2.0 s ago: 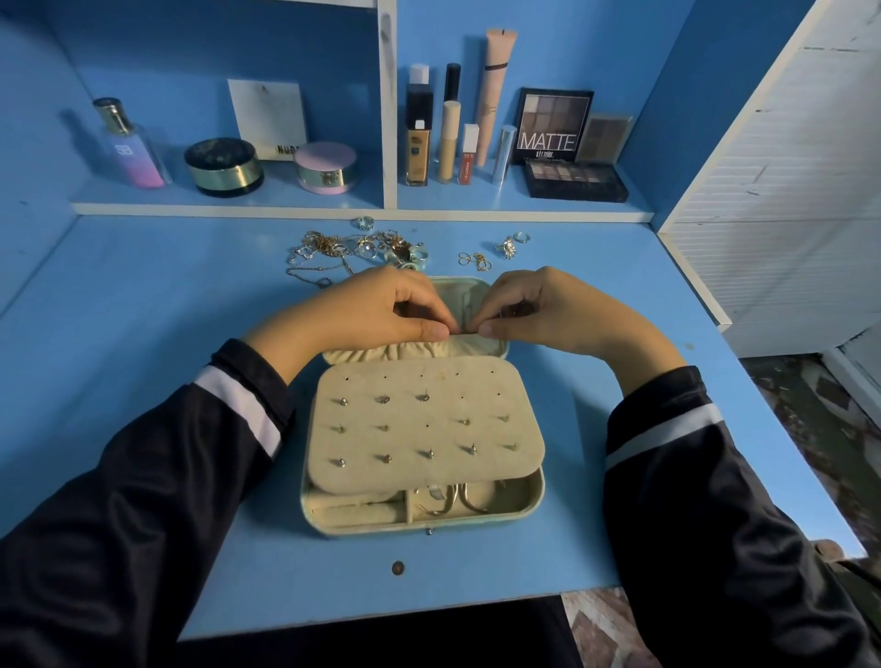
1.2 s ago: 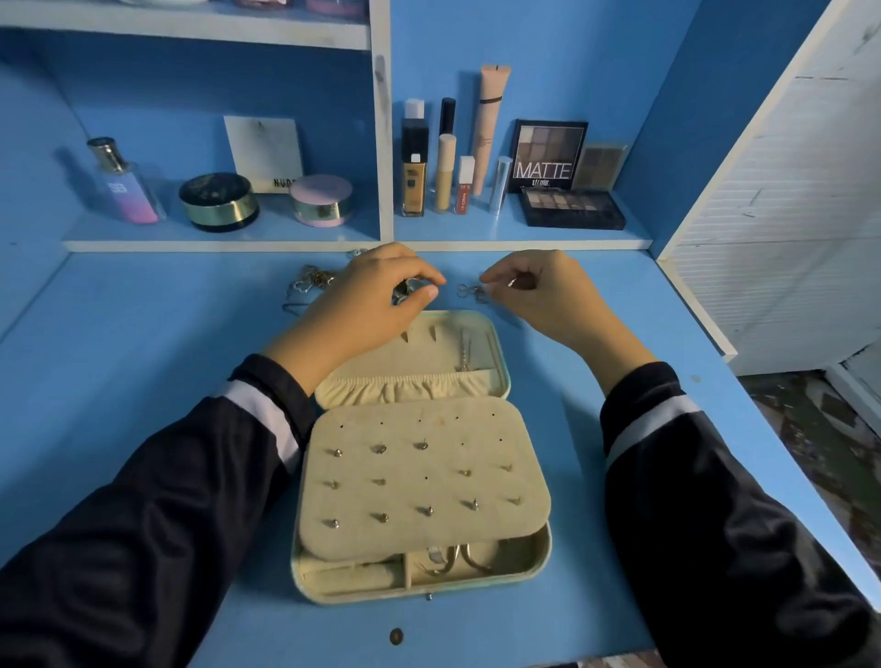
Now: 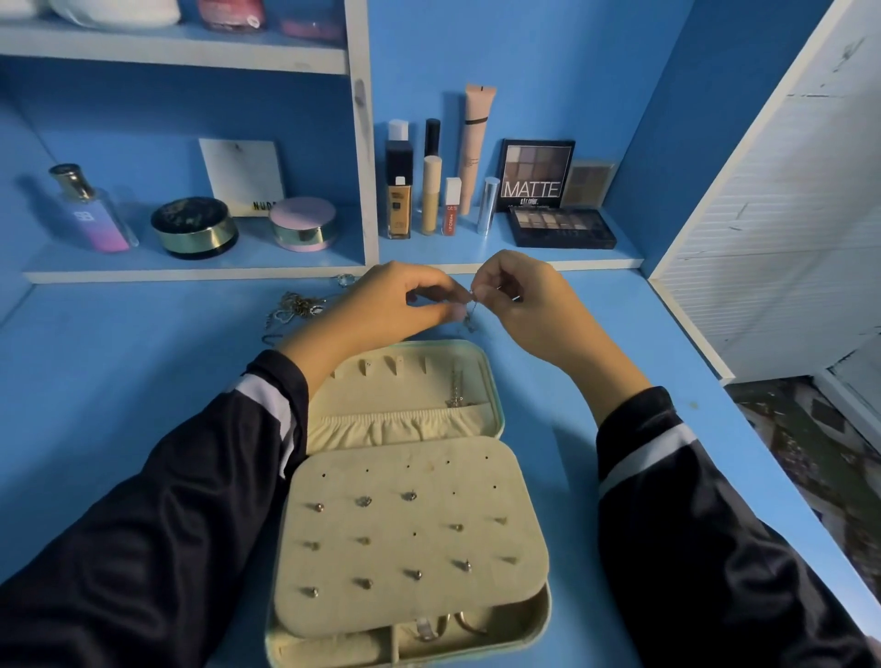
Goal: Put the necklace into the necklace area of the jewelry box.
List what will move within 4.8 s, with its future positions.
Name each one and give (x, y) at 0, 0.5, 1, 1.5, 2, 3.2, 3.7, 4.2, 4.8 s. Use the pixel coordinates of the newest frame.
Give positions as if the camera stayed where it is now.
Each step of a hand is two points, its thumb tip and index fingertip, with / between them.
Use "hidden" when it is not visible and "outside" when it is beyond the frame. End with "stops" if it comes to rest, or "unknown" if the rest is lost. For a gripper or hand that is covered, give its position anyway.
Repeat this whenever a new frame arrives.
thin gold chain necklace: (471, 311) (466, 314) (457, 316) (427, 389) (409, 408) (413, 393) (413, 396) (401, 400) (396, 396)
left hand: (467, 310)/(473, 299) (456, 285)/(455, 288) (437, 272)/(438, 273) (426, 359)/(425, 356) (412, 359)/(412, 362) (403, 349)/(415, 349) (409, 380)/(412, 377) (384, 397)/(402, 377) (394, 384)/(405, 369)
right hand: (482, 289)/(479, 294) (485, 274)/(482, 278) (473, 288)/(467, 288) (468, 377)/(460, 376) (453, 365)/(450, 365) (459, 348)/(445, 354) (453, 361)/(441, 367) (438, 382)/(425, 375) (441, 376)/(435, 375)

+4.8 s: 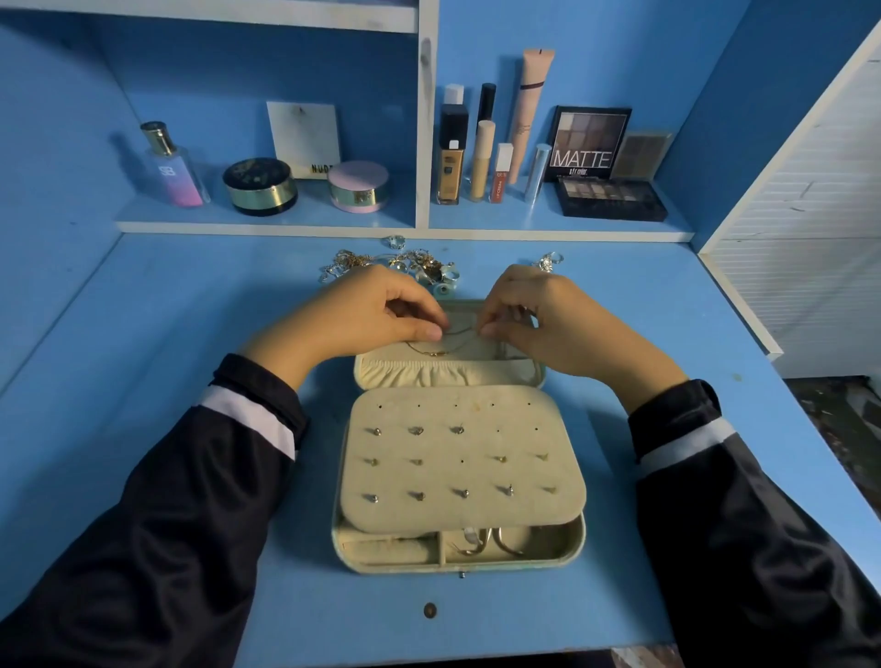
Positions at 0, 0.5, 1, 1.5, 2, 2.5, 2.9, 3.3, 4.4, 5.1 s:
thin gold chain necklace: (446, 344) (479, 327) (438, 313) (431, 300) (433, 299) (467, 329) (468, 339) (472, 345) stops
left hand: (442, 335)/(454, 320) (472, 330)/(480, 317) (437, 286)/(440, 279) (425, 264)/(425, 256) (427, 267)/(429, 259) (439, 323)/(445, 314) (447, 349)/(457, 347) (447, 348)/(459, 334) (467, 346)/(477, 342) (469, 351)/(478, 352)
right hand: (486, 332)/(481, 331) (492, 302)/(493, 306) (448, 315)/(442, 296) (427, 321)/(433, 316) (427, 318)/(432, 318) (479, 325)/(476, 314) (490, 352)/(479, 348) (495, 342)/(489, 334) (497, 340)/(495, 338) (495, 350)/(486, 344)

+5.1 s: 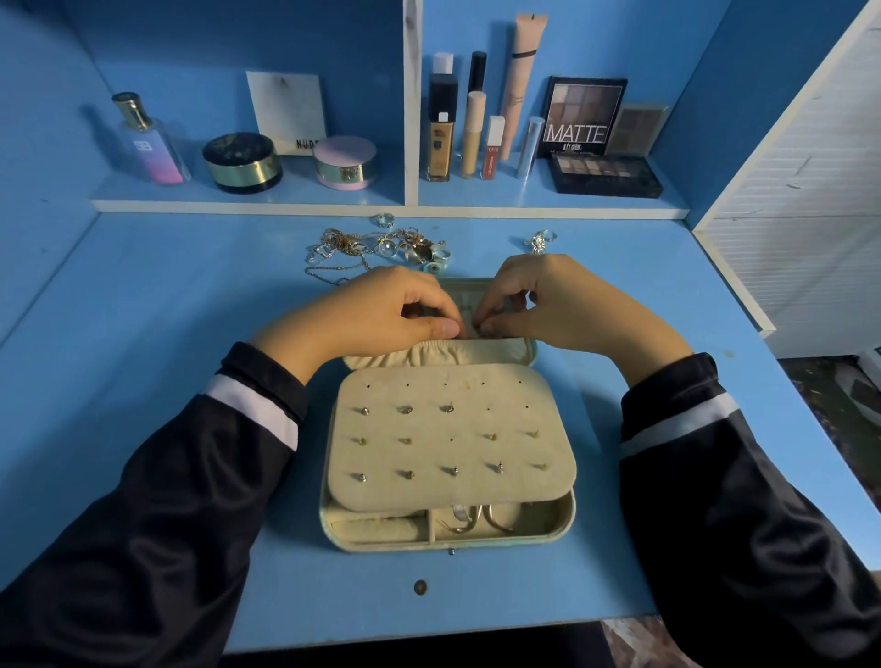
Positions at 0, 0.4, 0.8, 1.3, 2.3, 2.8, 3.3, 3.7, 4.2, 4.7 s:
left hand: (459, 329)/(469, 331) (466, 326)/(467, 310) (462, 328)/(464, 307) (459, 330)/(463, 309) (455, 322)/(459, 303) (404, 227)/(415, 221) (395, 227)/(403, 224) stops
right hand: (486, 329)/(476, 323) (484, 328)/(472, 317) (476, 330)/(474, 316) (470, 330)/(473, 319) (476, 331)/(477, 320) (465, 244)/(458, 243) (429, 225)/(417, 218) (445, 227)/(429, 227) (439, 226)/(433, 228) (453, 227)/(440, 232)

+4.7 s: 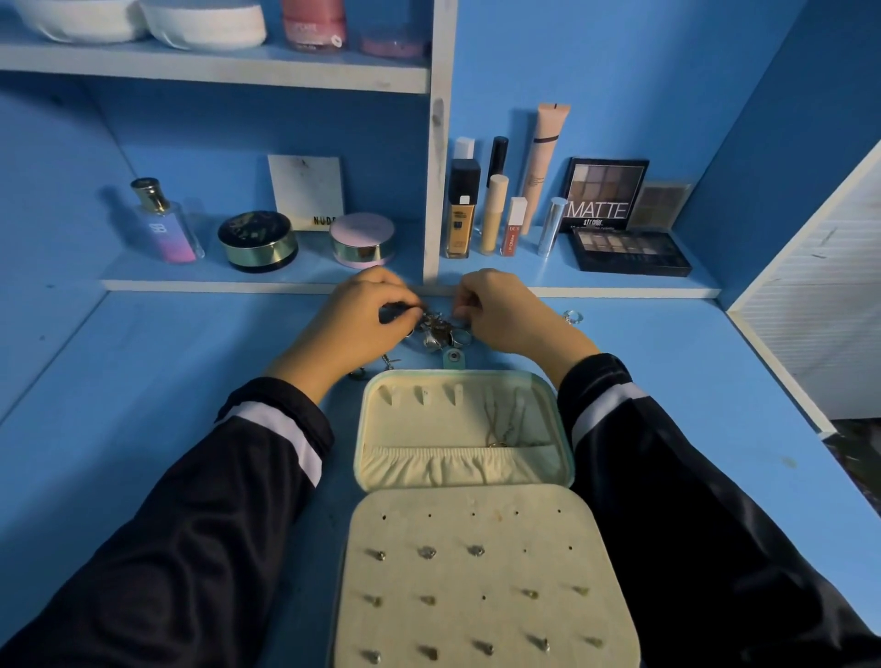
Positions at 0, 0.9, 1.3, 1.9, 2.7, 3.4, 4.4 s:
silver necklace with round pendant: (434, 325) (445, 293) (446, 283) (426, 272) (408, 262) (451, 322) (459, 455)
left hand: (415, 310)/(420, 305) (444, 275)/(449, 274) (430, 241)/(438, 242) (412, 216)/(421, 216) (427, 149)/(438, 143) (413, 255)/(427, 258) (446, 412)/(445, 410)
right hand: (473, 307)/(459, 313) (486, 229)/(476, 239) (491, 220)/(489, 230) (477, 231)/(478, 237) (523, 139)/(520, 157) (537, 237)/(526, 250) (510, 386)/(500, 393)

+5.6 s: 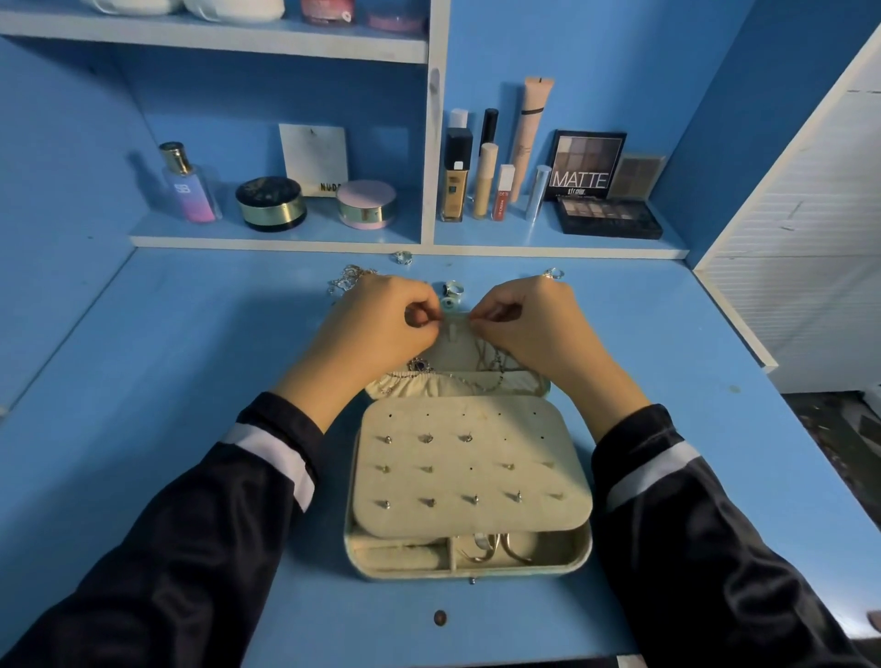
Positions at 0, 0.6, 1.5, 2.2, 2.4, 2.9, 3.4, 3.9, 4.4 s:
silver necklace with round pendant: (443, 372) (442, 372) (443, 363) (448, 359) (448, 358) (459, 346) (442, 342) (451, 322) (467, 300)
left hand: (433, 326)/(443, 325) (444, 346)/(448, 344) (425, 366)/(445, 355) (432, 368)/(446, 355) (432, 375)/(444, 362) (453, 365)/(452, 356) (438, 330)/(440, 328) (439, 310)/(439, 307) (462, 327)/(467, 316)
right hand: (479, 323)/(473, 319) (469, 344)/(461, 338) (452, 383)/(450, 374) (465, 370)/(464, 369) (465, 375)/(463, 375) (465, 320)/(466, 322) (461, 315)/(459, 312) (455, 320)/(462, 322) (482, 282)/(487, 283)

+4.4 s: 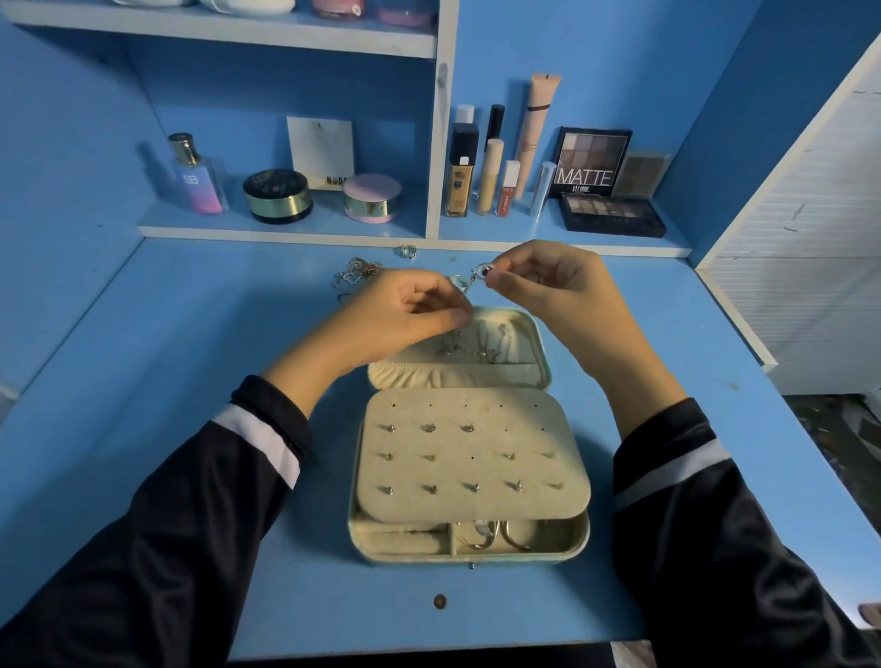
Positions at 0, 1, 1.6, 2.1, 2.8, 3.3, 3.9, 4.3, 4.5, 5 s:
silver necklace with round pendant: (471, 293) (481, 309) (468, 331) (458, 348) (459, 355) (458, 354) stops
left hand: (465, 320)/(471, 309) (447, 337)/(452, 325) (442, 359)/(456, 343) (439, 364)/(453, 337) (445, 357)/(456, 354) (447, 361)/(456, 354) (447, 366)/(453, 360) (447, 369)/(453, 362) (447, 372)/(452, 366) (449, 368)/(447, 368)
right hand: (486, 275)/(491, 276) (505, 283)/(496, 274) (480, 309)/(482, 302) (466, 344)/(462, 336) (474, 355)/(467, 354) (474, 357)/(464, 358) stops

